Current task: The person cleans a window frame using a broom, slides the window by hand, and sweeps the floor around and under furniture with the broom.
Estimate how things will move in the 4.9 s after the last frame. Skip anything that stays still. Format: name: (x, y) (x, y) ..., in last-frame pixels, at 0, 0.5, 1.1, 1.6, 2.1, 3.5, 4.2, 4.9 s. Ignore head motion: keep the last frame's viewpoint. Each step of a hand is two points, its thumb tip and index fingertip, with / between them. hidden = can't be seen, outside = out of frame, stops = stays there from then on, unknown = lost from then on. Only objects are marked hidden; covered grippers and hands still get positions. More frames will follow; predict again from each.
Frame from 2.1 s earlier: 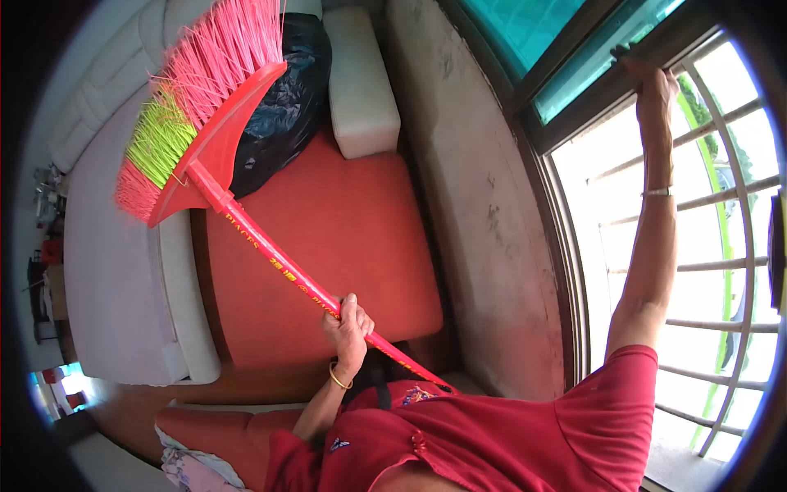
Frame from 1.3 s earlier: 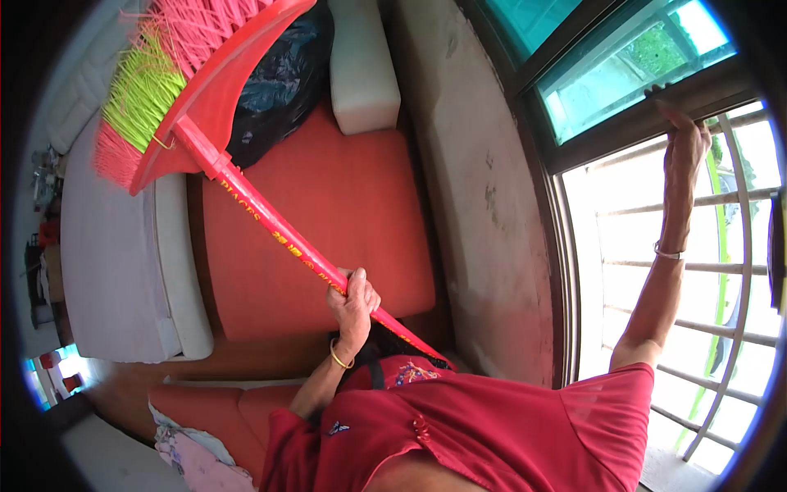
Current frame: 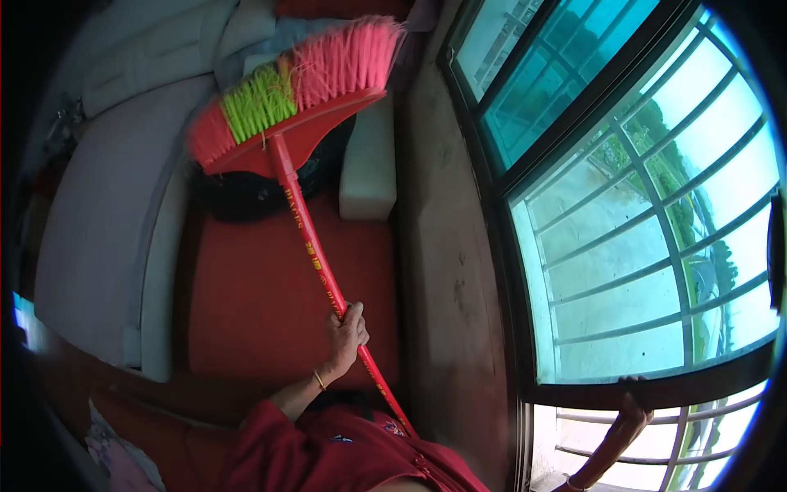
red broom with pink and green bristles: (299, 209) (304, 200) (331, 279) (298, 338) stops
teal glass sliding window pane: (627, 221) (644, 270) (597, 270) (588, 337) (548, 324) (696, 268) (710, 261) (712, 305)
left hand: (359, 304)/(352, 317) (356, 313)/(347, 326) (352, 313)/(347, 317) (482, 348)/(488, 343) (578, 407)/(568, 397) (415, 386)/(414, 387) (407, 335)/(413, 337) (320, 345)/(320, 355)
right hand: (635, 387)/(641, 378) (653, 419)/(672, 412) (622, 379)/(624, 385) (626, 381)/(630, 388) (618, 404)/(622, 412) (620, 486)/outside (608, 491)/outside (388, 483)/(405, 475)

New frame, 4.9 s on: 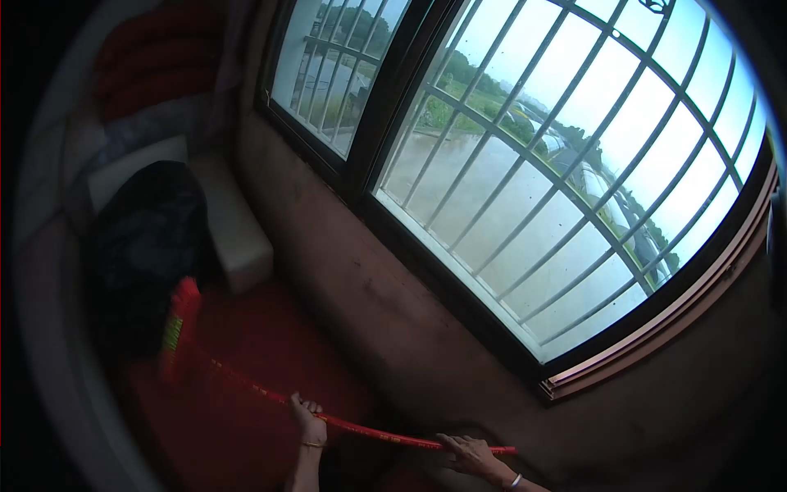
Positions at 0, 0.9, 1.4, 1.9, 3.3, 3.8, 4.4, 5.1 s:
red broom with pink and green bristles: (277, 397) (529, 366) (589, 181) (577, 69) (678, 213) (664, 242) (755, 149) hidden
left hand: (292, 393)/(299, 401) outside (547, 374)/(539, 327) (555, 167)/(533, 126) (569, 350)/(582, 302) (487, 444)/(495, 412) (448, 432)/(463, 409) unknown
right hand: (445, 456)/(449, 439) outside (452, 445)/(458, 452) (455, 328)/(441, 347) (454, 402)/(431, 412) (474, 418)/(450, 418) (528, 399)/(484, 403) unknown

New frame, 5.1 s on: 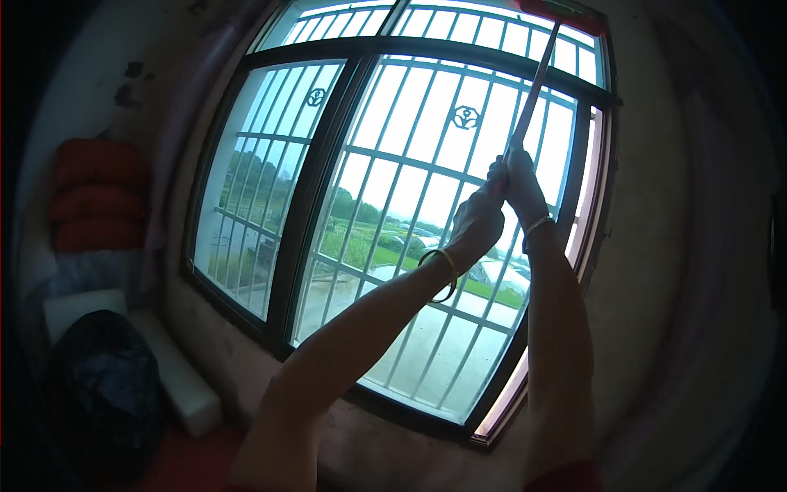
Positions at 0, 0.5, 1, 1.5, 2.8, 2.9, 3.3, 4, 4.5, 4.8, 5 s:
red broom with pink and green bristles: (536, 86) (394, 77) (303, 144) (306, 252) (312, 435) (327, 425) (332, 466) outside outside outside outside
left hand: (491, 208)/(496, 201) (346, 211)/(349, 229) (244, 359)/(249, 369) (286, 446)/(281, 438) unknown
right hand: (516, 141)/(504, 157) (370, 143)/(359, 166) (284, 201)/(291, 213) (279, 327)/(286, 332) outside outside outside outside outside unknown

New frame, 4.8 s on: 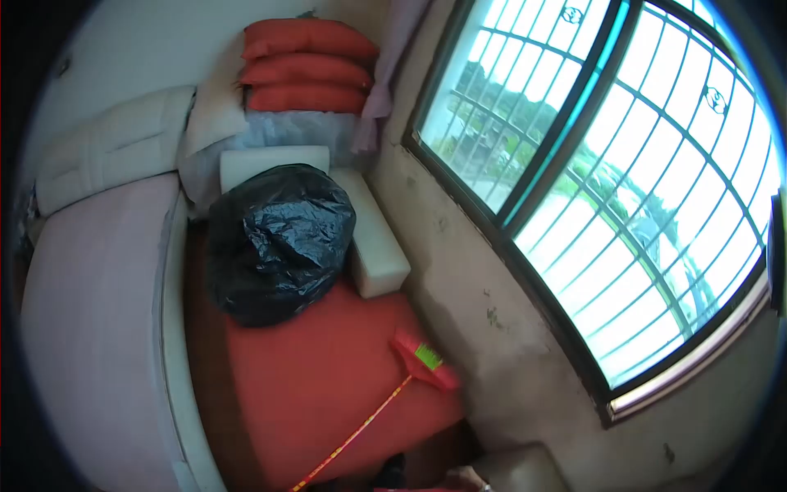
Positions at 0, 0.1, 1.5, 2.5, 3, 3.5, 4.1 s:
red broom with pink and green bristles: (361, 426) (361, 429) (353, 382) stops
dark-framed sliding window screen: (510, 98) (510, 98) (510, 98) (547, 221) (599, 261) (600, 261) (592, 273)

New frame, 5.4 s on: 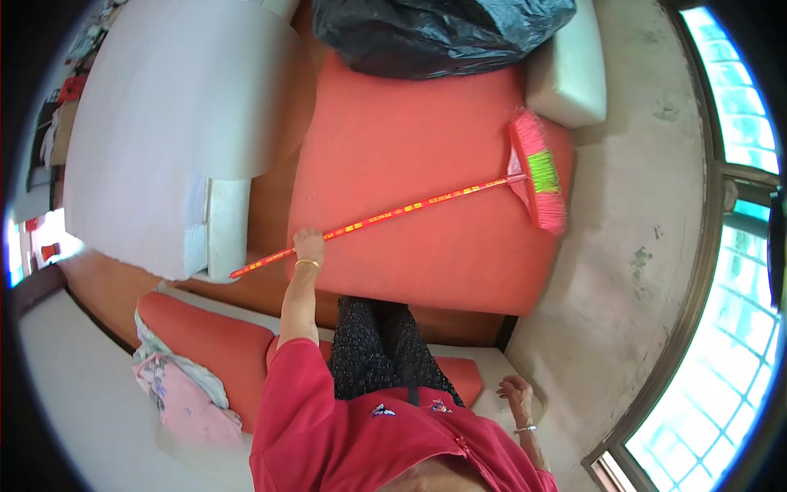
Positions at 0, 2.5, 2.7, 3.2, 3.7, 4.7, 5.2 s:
red broom with pink and green bristles: (418, 205) (519, 78) hidden hidden hidden hidden hidden
left hand: (317, 240)/(317, 236) (164, 170)/(168, 176) (171, 133)/(179, 132) unknown
right hand: (505, 383)/(503, 379) (295, 104)/(264, 100) outside unknown

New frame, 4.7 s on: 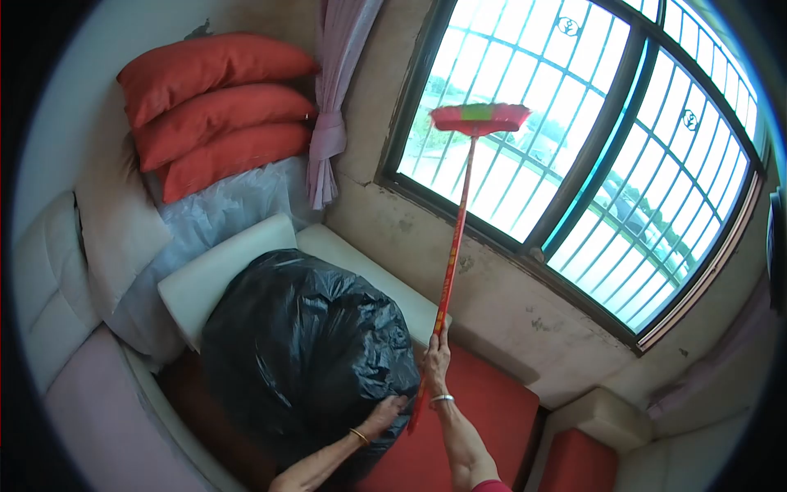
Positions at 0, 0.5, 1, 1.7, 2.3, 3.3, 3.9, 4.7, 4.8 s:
red broom with pink and green bristles: (459, 234) (436, 185) (443, 114) (416, 169) (364, 253) (397, 226) (410, 181) (365, 258) (371, 244)
left hand: (400, 404)/(404, 407) (376, 359)/(379, 370) (389, 278)/(390, 270) (356, 325)/(359, 309) (283, 399)/(282, 409) (316, 372)/(315, 385) (331, 326)/(332, 330) (284, 403)/(285, 411) (282, 398)/(283, 404)
right hand: (437, 335)/(442, 325) (397, 295)/(393, 298) (411, 195)/(405, 199) (377, 243)/(380, 246) (316, 324)/(312, 334) (361, 281)/(356, 292) (379, 223)/(372, 238) (331, 308)/(326, 319) (331, 302)/(325, 314)

